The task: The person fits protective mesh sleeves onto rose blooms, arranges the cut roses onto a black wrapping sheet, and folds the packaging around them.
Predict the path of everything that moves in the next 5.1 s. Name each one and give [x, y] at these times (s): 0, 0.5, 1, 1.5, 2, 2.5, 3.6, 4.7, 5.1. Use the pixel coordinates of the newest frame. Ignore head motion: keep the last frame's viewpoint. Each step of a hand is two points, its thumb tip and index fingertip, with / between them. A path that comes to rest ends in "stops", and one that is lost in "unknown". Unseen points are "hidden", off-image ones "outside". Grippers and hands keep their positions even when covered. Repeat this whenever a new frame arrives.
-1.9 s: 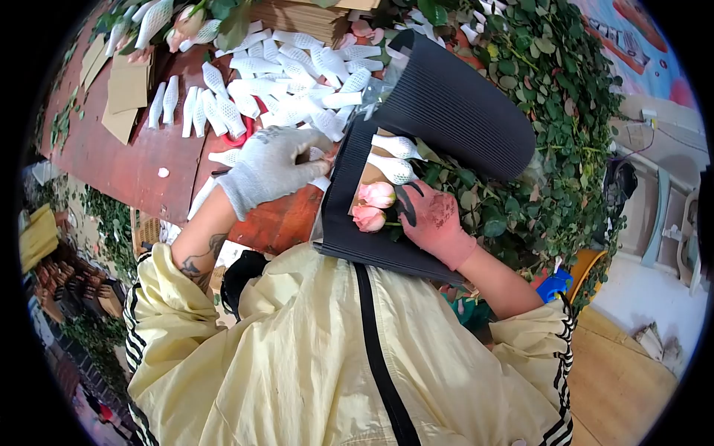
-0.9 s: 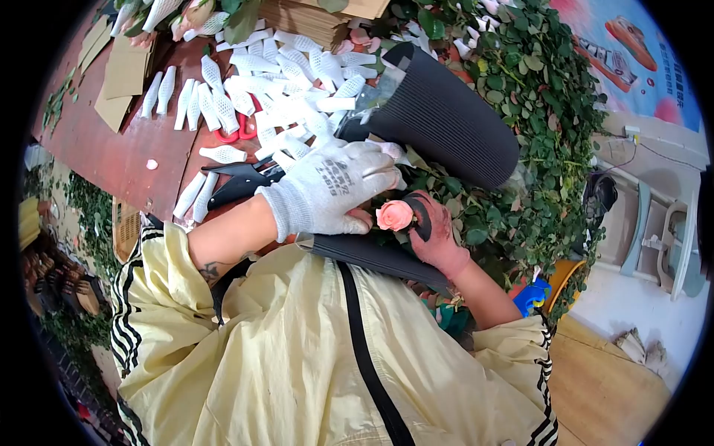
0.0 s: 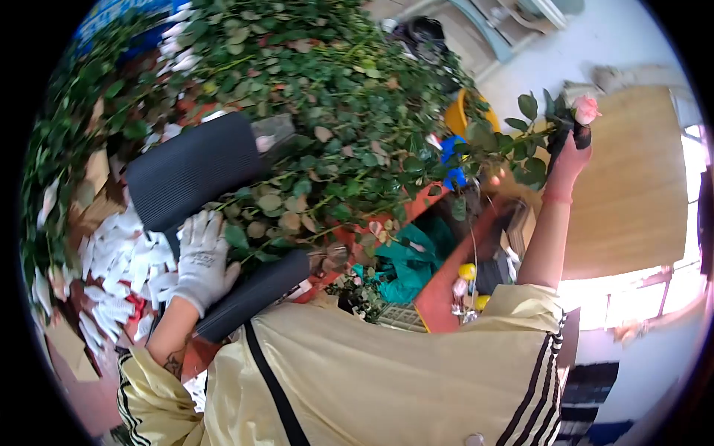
pink rose with leafy stem: [541, 136] [581, 297] hidden hidden hidden hidden hidden hidden hidden
pink rose with leafy stem: [216, 280] [216, 280] [216, 280] [215, 278] [243, 262] [228, 268] [224, 278] stops
pink rose with leafy stem: [213, 237] [213, 237] [213, 237] [213, 237] [213, 237] [213, 237] [220, 259] [212, 270] [215, 262]
white mesh sleeve: [201, 246] [201, 246] [201, 246] [201, 246] [201, 246] [201, 246] [201, 246] [171, 285] hidden
left hand: [234, 268]/[222, 226] [231, 261]/[223, 221] [179, 283]/[173, 262] [214, 330]/[207, 310] [214, 337]/[207, 309] [213, 338]/[204, 311] [221, 288]/[216, 279] [160, 297]/[156, 286] [209, 283]/[210, 264]
right hand: [571, 125]/[570, 117] [593, 306]/[605, 283] [399, 291]/[383, 258] [240, 276]/[227, 260] [261, 265]/[230, 249] [251, 267]/[227, 251] [242, 255]/[232, 242] [239, 252]/[228, 247] [239, 252]/[226, 243]

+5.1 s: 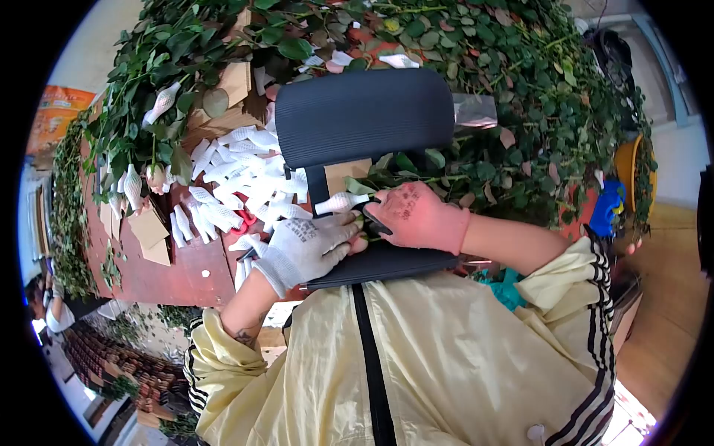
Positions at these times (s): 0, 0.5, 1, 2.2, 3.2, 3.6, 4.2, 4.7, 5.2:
pink rose with leafy stem: [347, 202] [347, 202] [355, 199] hidden hidden hidden hidden [324, 247] hidden
open pink rose with leafy stem: hidden hidden hidden hidden hidden [502, 270] [469, 222] [576, 206] [545, 268]
white mesh sleeve: hidden hidden hidden hidden hidden [494, 297] [449, 307] hidden hidden
left hand: [343, 245]/[352, 225] [343, 245]/[356, 226] [331, 212]/[327, 205] [358, 221]/[356, 201] [359, 229]/[354, 191] [485, 361]/[523, 327] [451, 346]/[473, 327] [202, 204]/[185, 161] [519, 322]/[598, 202]
right hand: [388, 221]/[377, 205] [385, 209]/[367, 189] [386, 204]/[367, 191] [487, 120]/[482, 88] unknown

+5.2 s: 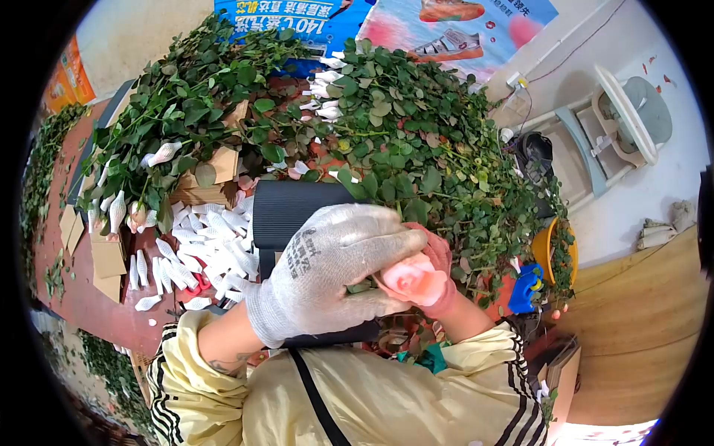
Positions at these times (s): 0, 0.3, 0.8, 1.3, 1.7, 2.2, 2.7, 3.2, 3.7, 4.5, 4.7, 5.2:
open pink rose with leafy stem: [413, 279] [409, 281] [399, 282] [400, 286] [409, 290] [406, 275] [422, 275] [423, 269] [404, 271] [408, 292] [412, 294] [402, 277]
left hand: [402, 304]/[418, 233] [384, 303]/[401, 240] [366, 285]/[379, 271] [354, 320]/[371, 209] [395, 295]/[418, 254] [404, 285]/[400, 241] [413, 305]/[418, 237] [403, 306]/[407, 228] [370, 282]/[387, 257] [391, 319]/[411, 249] [401, 303]/[414, 254] [388, 297]/[408, 236]
right hand: [365, 273]/[377, 256] [369, 267]/[380, 245] [362, 278]/[375, 249] [381, 283]/[380, 246] [368, 285]/[376, 240] [365, 286]/[381, 244] [383, 293]/[374, 274] [393, 273]/[395, 249] [363, 294]/[352, 263] [382, 295]/[369, 268] [379, 300]/[367, 272] [379, 296]/[374, 257]

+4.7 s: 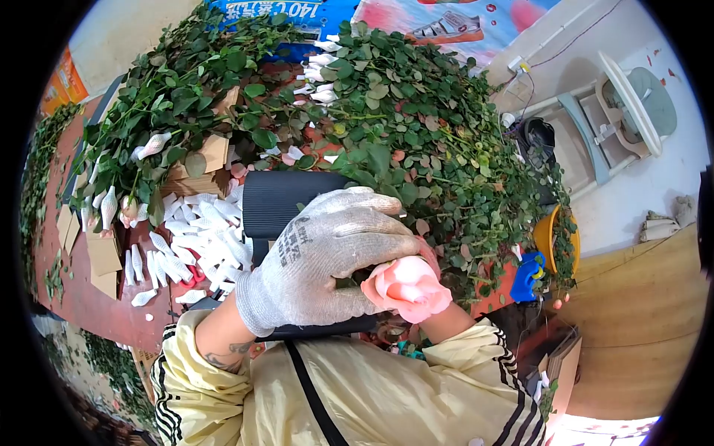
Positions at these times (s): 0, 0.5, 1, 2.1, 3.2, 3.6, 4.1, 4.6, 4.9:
open pink rose with leafy stem: [407, 288] [398, 269] [616, 340] hidden hidden hidden hidden hidden hidden
long leafy rose stem: hidden hidden hidden hidden [313, 122] [339, 138] [360, 41] [205, 158] [205, 158]
left hand: [394, 299]/[409, 246] [380, 292]/[402, 225] [320, 338]/[328, 297] [325, 336]/[325, 297] [328, 326]/[320, 291] [328, 330]/[321, 295] [325, 334]/[321, 298] [329, 334]/[323, 296] [301, 310]/[294, 284]
right hand: [373, 293]/[360, 263] [374, 288]/[369, 246] [595, 378]/[619, 350] [463, 203]/[452, 192] [378, 121]/[376, 110] [443, 151]/[426, 131] [515, 128]/[503, 100] [317, 113]/[303, 99] [364, 56]/[362, 53]

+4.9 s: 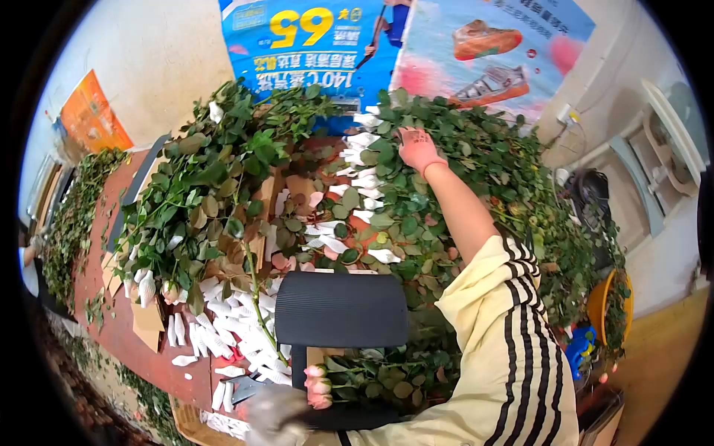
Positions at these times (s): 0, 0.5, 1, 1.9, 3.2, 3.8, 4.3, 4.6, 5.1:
long leafy rose stem: [245, 251] [252, 253] [155, 248] [157, 320] stops
pink rose with leafy stem: hidden [387, 147] [554, 89] outside [359, 397] [408, 424] outside outside outside
white mesh sleeve: hidden [376, 147] [552, 56] outside outside hidden hidden hidden hidden
left hand: [322, 427]/[320, 402] [281, 352]/[287, 352] [117, 326]/[120, 334] outside outside outside/[373, 428] outside/[377, 421] outside/[399, 431] outside
right hand: [405, 136]/[403, 131] [413, 153]/[408, 138] [559, 107]/[561, 91] [446, 414]/[463, 384] [437, 377]/[415, 383] [454, 369]/[445, 352] [465, 401]/[513, 368] [405, 445]/[402, 420] [395, 432]/[392, 443]

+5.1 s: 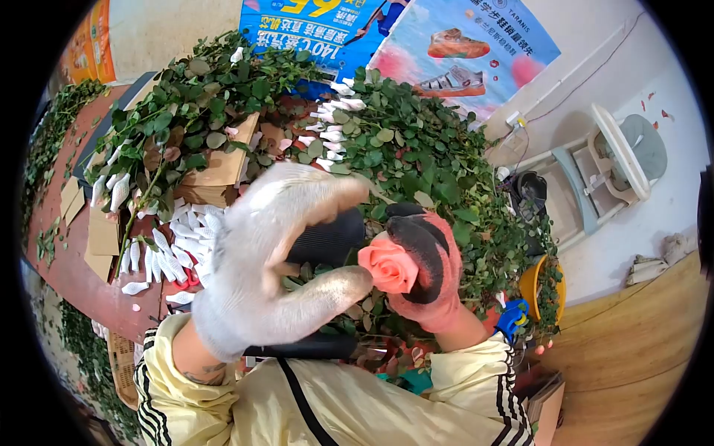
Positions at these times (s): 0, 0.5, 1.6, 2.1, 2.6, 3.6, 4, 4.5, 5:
pink rose with leafy stem: [388, 264] [387, 276] [406, 278] [417, 281] [415, 278] [545, 188] [276, 281] [277, 276] [286, 275]
left hand: [343, 285]/[351, 196] [353, 273]/[368, 260] [382, 298]/[400, 239] [382, 308]/[396, 262] [330, 264]/[327, 176] [278, 302]/[287, 283] [276, 320]/[280, 302] [277, 315]/[283, 295] [277, 287]/[286, 275]
right hand: [381, 262]/[394, 223] [369, 269]/[374, 233] [379, 286]/[398, 222] [379, 294]/[405, 231] [378, 289]/[409, 233] [485, 210]/[502, 179] [304, 286]/[293, 267] [303, 290]/[296, 271] [304, 286]/[298, 272]

